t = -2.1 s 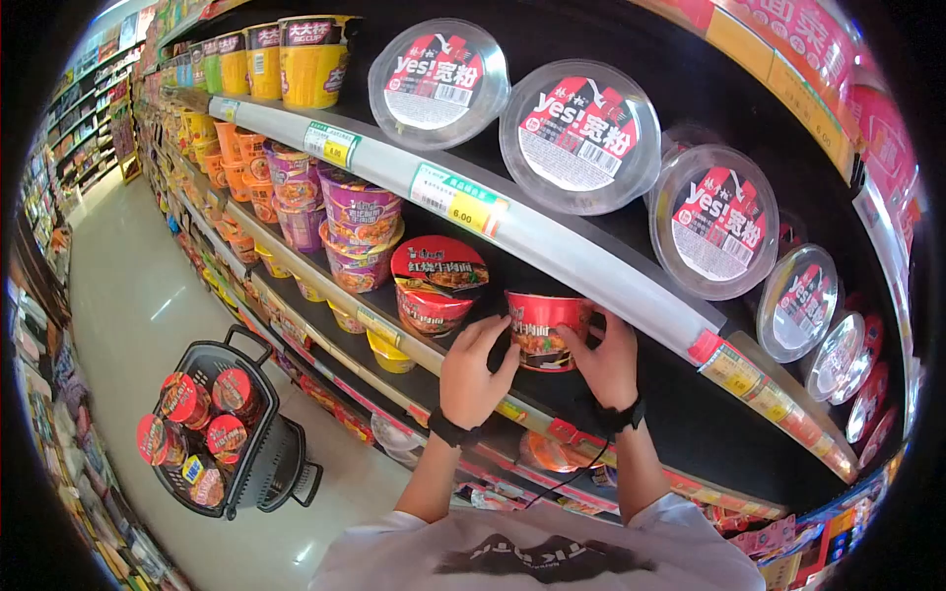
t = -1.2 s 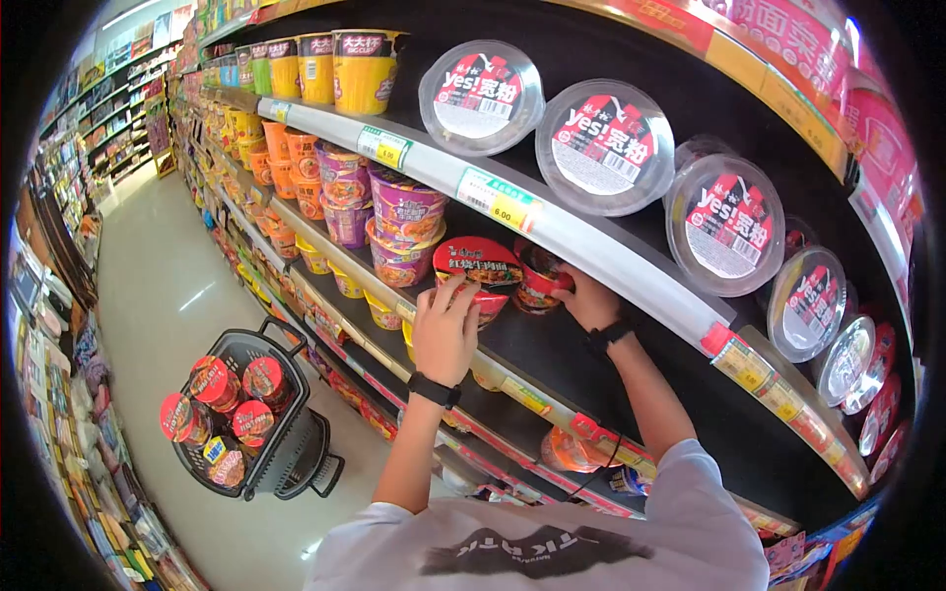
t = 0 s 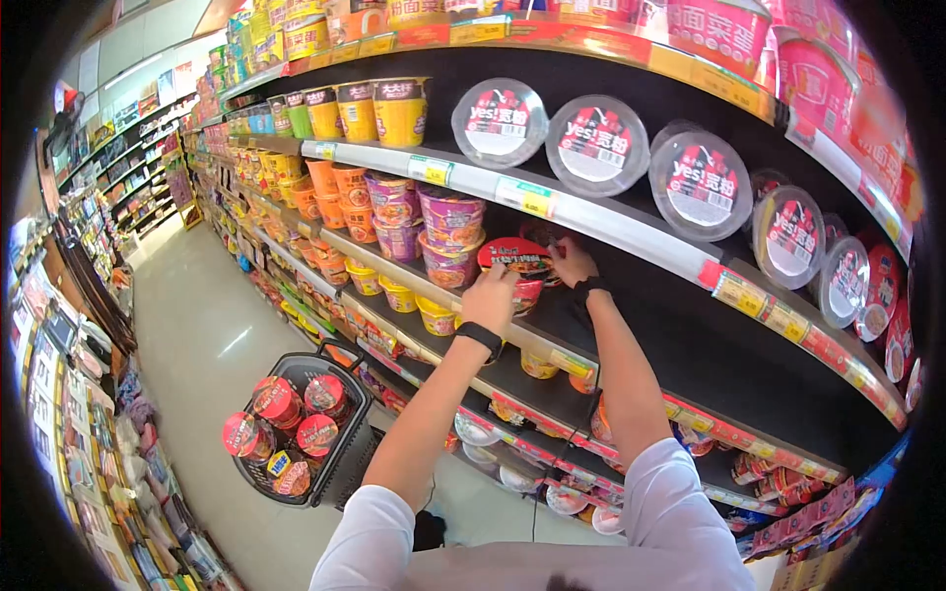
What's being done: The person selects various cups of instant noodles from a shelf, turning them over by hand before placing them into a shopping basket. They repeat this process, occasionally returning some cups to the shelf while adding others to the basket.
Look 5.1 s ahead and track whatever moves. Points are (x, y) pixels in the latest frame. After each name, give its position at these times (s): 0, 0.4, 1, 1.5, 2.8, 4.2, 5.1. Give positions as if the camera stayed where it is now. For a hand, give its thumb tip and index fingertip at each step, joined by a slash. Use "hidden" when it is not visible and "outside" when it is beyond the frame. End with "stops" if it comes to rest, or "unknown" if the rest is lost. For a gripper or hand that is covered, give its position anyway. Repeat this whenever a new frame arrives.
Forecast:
red instant noodle cup: (544, 248) (548, 244) (574, 246) (603, 274) (519, 240) stops
red instant noodle cup: (247, 436) (247, 436) (247, 436) (247, 436) hidden (243, 432) (274, 449)
left hand: (510, 290)/(515, 280) (506, 291)/(510, 279) (496, 294)/(510, 275) (500, 300)/(512, 273) (509, 307)/(470, 251) (234, 434)/(220, 430) (259, 453)/(253, 443)
right hand: (549, 249)/(558, 247) (554, 251)/(567, 243) (598, 256)/(596, 253) (629, 280)/(623, 288) (542, 261)/(556, 229) (359, 448)/(365, 452) (284, 466)/(289, 437)

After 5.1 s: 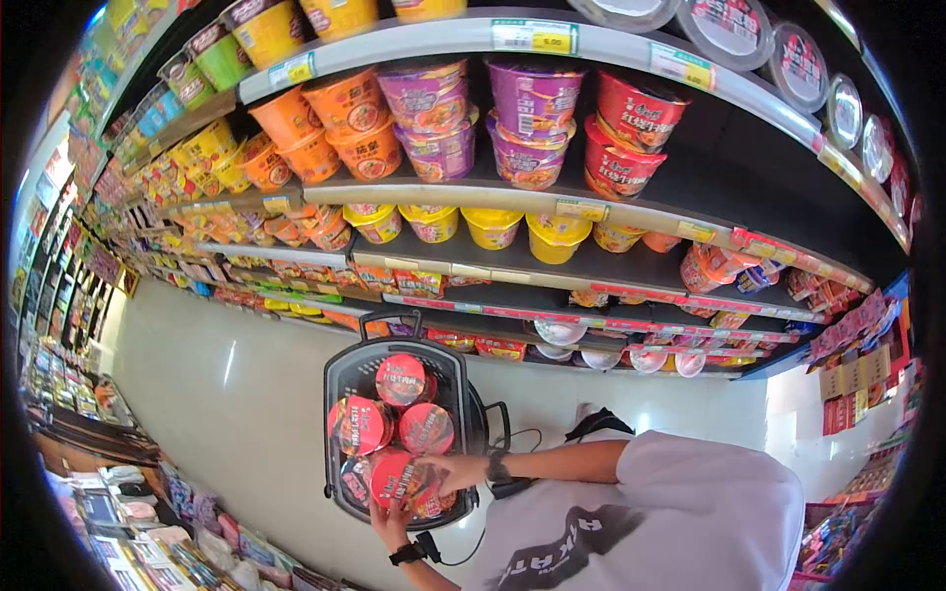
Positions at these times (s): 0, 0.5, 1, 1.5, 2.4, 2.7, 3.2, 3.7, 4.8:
red instant noodle cup: (399, 480) (612, 337) (728, 160) (699, 163) (688, 174) stops
red instant noodle cup: (359, 426) (359, 426) (359, 426) (359, 426) (359, 426) (359, 426) (373, 431) (418, 426) (631, 326)
left hand: (391, 500)/(372, 491) (600, 381)/(566, 334) (727, 222)/(695, 163) (705, 215)/(678, 159) (496, 434)/(483, 424) (391, 465)/(368, 460) (373, 452)/(352, 445) (425, 451)/(409, 443) (630, 374)/(594, 331)
right hand: (437, 497)/(411, 459) (640, 373)/(634, 323) (732, 202)/(754, 166) (705, 201)/(727, 161) (687, 267)/(693, 250) (526, 440)/(512, 424) (462, 480)/(446, 459) (444, 463)/(424, 438) (652, 373)/(630, 311)

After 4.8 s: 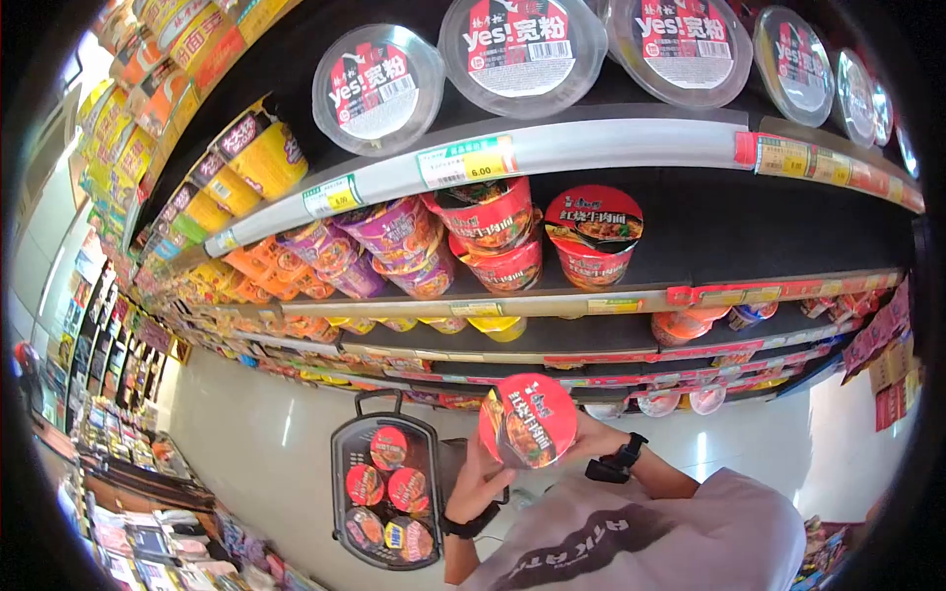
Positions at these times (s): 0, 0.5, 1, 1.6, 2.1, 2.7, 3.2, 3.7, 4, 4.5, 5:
red instant noodle cup: (528, 421) (510, 445) (504, 453) (613, 361) (698, 229) (598, 194) (596, 202) stops
red instant noodle cup: (409, 489) (409, 489) (409, 489) (409, 489) (409, 489) (409, 489) (409, 489) (409, 489) (405, 485) (394, 495) (523, 441)
left hand: (513, 471)/(487, 428) (494, 519)/(471, 493) (518, 561)/(506, 558) (612, 426)/(561, 347) (636, 298)/(605, 255) (614, 320)/(578, 274) (474, 499)/(463, 492) (413, 490)/(388, 485) (420, 478)/(386, 475) (396, 500)/(363, 482) (516, 478)/(467, 419)
right hand: (552, 467)/(536, 403) (542, 427)/(512, 425) (531, 432)/(505, 436) (660, 370)/(624, 342) (694, 286)/(704, 240) (602, 232)/(617, 173) (594, 447)/(587, 437) (443, 506)/(439, 493) (437, 553)/(439, 541) (449, 516)/(446, 485) (565, 475)/(555, 389)

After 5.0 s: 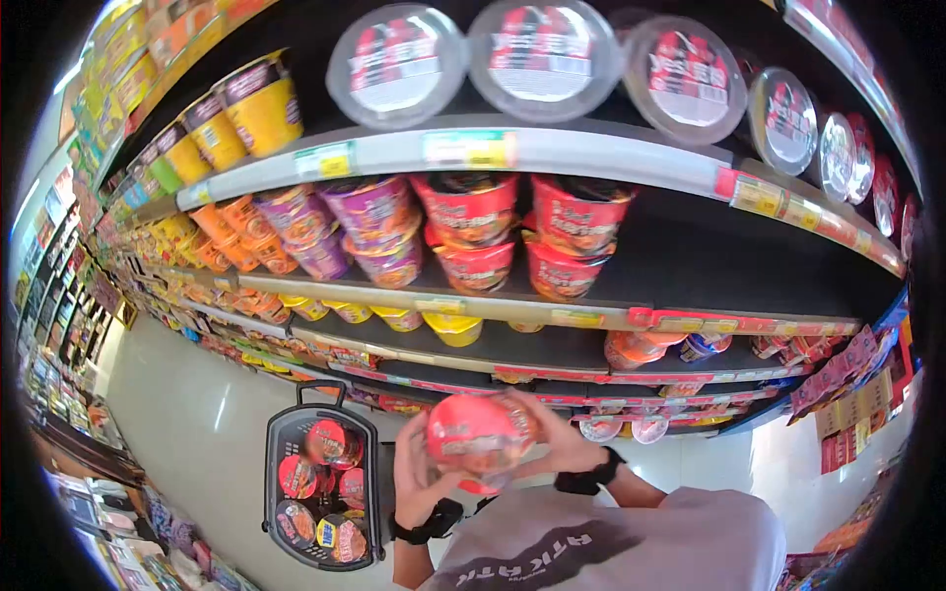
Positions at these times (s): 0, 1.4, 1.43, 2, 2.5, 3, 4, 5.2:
red instant noodle cup: (479, 439) (654, 248) (654, 247) (655, 239) (671, 248) (657, 251) (646, 256) (647, 260)
left hand: (472, 474)/(424, 410) (630, 336)/(618, 289) (626, 340)/(613, 294) (651, 308)/(616, 254) (665, 304)/(628, 254) (659, 312)/(624, 278) (513, 476)/(507, 463) (334, 456)/(333, 460)
right hand: (520, 476)/(515, 389) (650, 290)/(687, 232) (649, 290)/(688, 232) (667, 276)/(699, 234) (665, 282)/(690, 241) (658, 294)/(682, 240) (652, 294)/(671, 253) (390, 541)/(386, 528)

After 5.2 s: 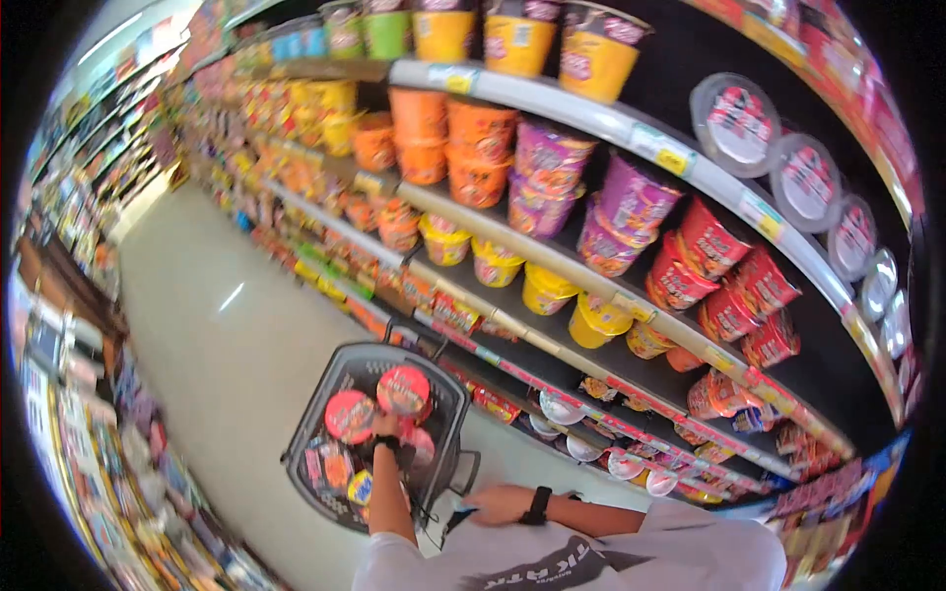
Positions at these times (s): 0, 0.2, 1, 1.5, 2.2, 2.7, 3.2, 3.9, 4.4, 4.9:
red instant noodle cup: (404, 393) (403, 392) (413, 434) (662, 401) (824, 393) (823, 360) (815, 335) (806, 323) stops
left hand: (398, 407)/(389, 410) (394, 399)/(385, 406) (380, 447)/(376, 452) (597, 443)/(587, 439) (810, 419)/(821, 374) (821, 392)/(829, 344) (812, 373)/(820, 324) (796, 372)/(802, 321) (798, 359)/(801, 320) (771, 374)/(774, 343)
right hand: (477, 518)/(469, 503) (478, 511)/(472, 495) (496, 498)/(488, 480) (627, 462)/(631, 409) (778, 418)/(788, 401) (791, 386)/(799, 370) (811, 348)/(812, 332) (789, 342)/(817, 325) (793, 347)/(812, 322) (793, 360)/(816, 344)

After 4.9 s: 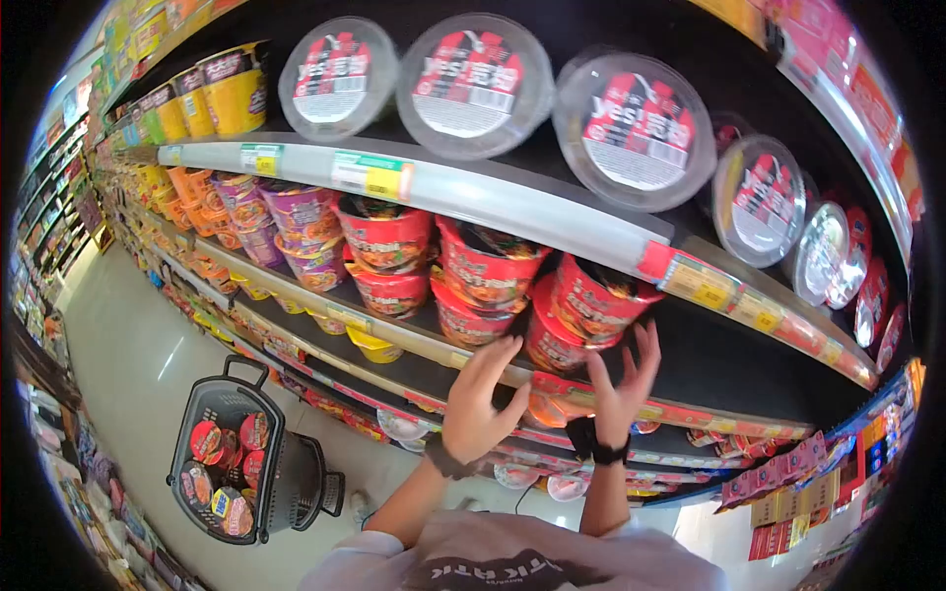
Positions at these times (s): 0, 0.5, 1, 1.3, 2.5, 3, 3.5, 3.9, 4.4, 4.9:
red instant noodle cup: (208, 442) (208, 442) (206, 441) (224, 444) (400, 445) (672, 389) (659, 347) (663, 349) (665, 344) (655, 347)
left hand: (525, 389)/(517, 343) (331, 462)/(331, 450) (206, 445)/(199, 440) (207, 463)/(210, 461) (365, 463)/(360, 453) (629, 446)/(652, 378) (638, 415)/(662, 352) (635, 410)/(650, 360) (635, 396)/(634, 387) (636, 410)/(636, 402)
right hand: (593, 360)/(647, 327) (381, 506)/(376, 481) (263, 490)/(263, 477) (257, 503)/(255, 490) (415, 494)/(416, 466) (686, 441)/(693, 414) (668, 383)/(695, 352) (661, 380)/(696, 342) (682, 373)/(702, 339) (689, 361)/(685, 335)

